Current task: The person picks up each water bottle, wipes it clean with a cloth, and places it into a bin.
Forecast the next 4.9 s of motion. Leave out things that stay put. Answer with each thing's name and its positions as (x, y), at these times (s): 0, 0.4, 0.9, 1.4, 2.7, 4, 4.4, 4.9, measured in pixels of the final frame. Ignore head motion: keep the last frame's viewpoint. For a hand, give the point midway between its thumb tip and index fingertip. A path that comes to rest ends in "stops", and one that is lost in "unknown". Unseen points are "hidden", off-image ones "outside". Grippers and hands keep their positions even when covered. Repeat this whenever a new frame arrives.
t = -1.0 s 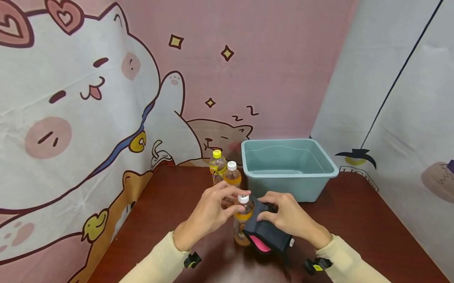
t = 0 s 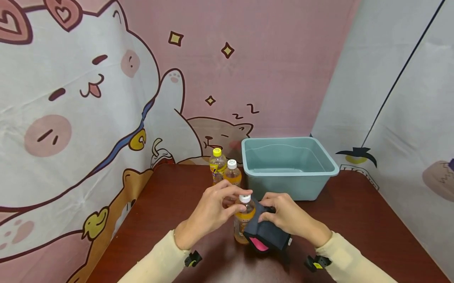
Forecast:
dark gray and pink cloth: (265, 230) (267, 241) (268, 245) (267, 234) (267, 221) (270, 240) (268, 230) (268, 217)
right hand: (260, 216) (260, 227) (259, 234) (259, 219) (260, 208) (261, 230) (261, 216) (260, 203)

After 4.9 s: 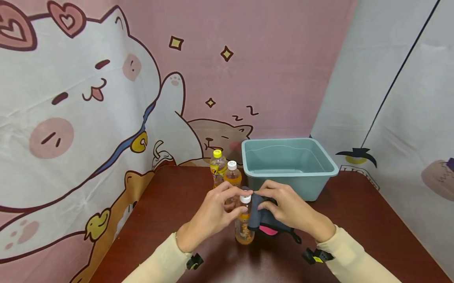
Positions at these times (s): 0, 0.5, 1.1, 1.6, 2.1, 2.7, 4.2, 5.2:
dark gray and pink cloth: (267, 217) (270, 213) (273, 210) (268, 217) (270, 225) (271, 240) (267, 218) (270, 235)
right hand: (260, 204) (265, 201) (269, 196) (261, 203) (263, 212) (263, 228) (260, 203) (262, 223)

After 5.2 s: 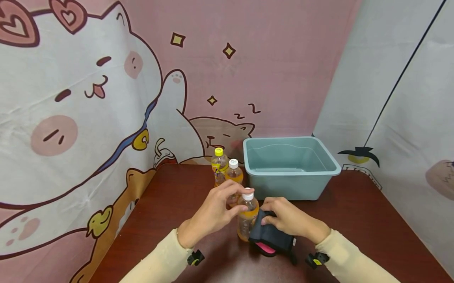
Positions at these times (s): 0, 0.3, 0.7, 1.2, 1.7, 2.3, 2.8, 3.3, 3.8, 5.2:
dark gray and pink cloth: (271, 234) (272, 240) (272, 241) (270, 234) (270, 223) (268, 217) (269, 227) (271, 240) (271, 239) (268, 216)
right hand: (264, 222) (263, 227) (262, 228) (263, 220) (264, 207) (261, 201) (264, 213) (263, 227) (261, 227) (261, 200)

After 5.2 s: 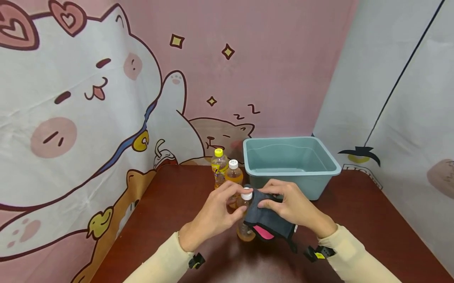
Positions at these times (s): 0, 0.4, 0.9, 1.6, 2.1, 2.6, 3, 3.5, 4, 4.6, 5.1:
dark gray and pink cloth: (267, 217) (273, 214) (274, 213) (270, 219) (270, 226) (272, 240) (272, 242) (270, 231) (270, 219) (269, 221) (272, 235)
right hand: (261, 200) (269, 196) (269, 196) (263, 204) (264, 212) (264, 228) (264, 231) (264, 215) (263, 202) (264, 205) (266, 223)

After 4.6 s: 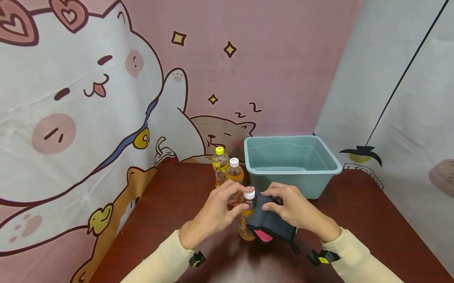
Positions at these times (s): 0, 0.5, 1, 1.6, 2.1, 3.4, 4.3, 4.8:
dark gray and pink cloth: (270, 220) (272, 234) (273, 240) (270, 227) (268, 218) (271, 232) (272, 240) (271, 230)
right hand: (264, 204) (266, 222) (266, 230) (265, 210) (263, 198) (266, 219) (266, 227) (265, 214)

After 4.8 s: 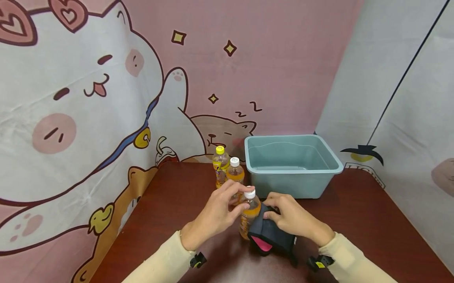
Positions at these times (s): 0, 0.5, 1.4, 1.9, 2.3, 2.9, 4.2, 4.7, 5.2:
white-capped bottle with orange label: (248, 215) (247, 216) (244, 216) (247, 216) (248, 216) (249, 215) (255, 148) (262, 133) (261, 141)
dark gray and pink cloth: (271, 230) (270, 220) (267, 217) (272, 215) (275, 214) (282, 211) (302, 219) (304, 219) (306, 220)
left hand: (257, 200) (256, 200) (256, 200) (256, 200) (257, 200) (259, 198) (258, 118) (274, 107) (274, 120)
right hand: (266, 214) (266, 202) (265, 198) (271, 196) (273, 195) (283, 194) (306, 201) (306, 201) (309, 203)

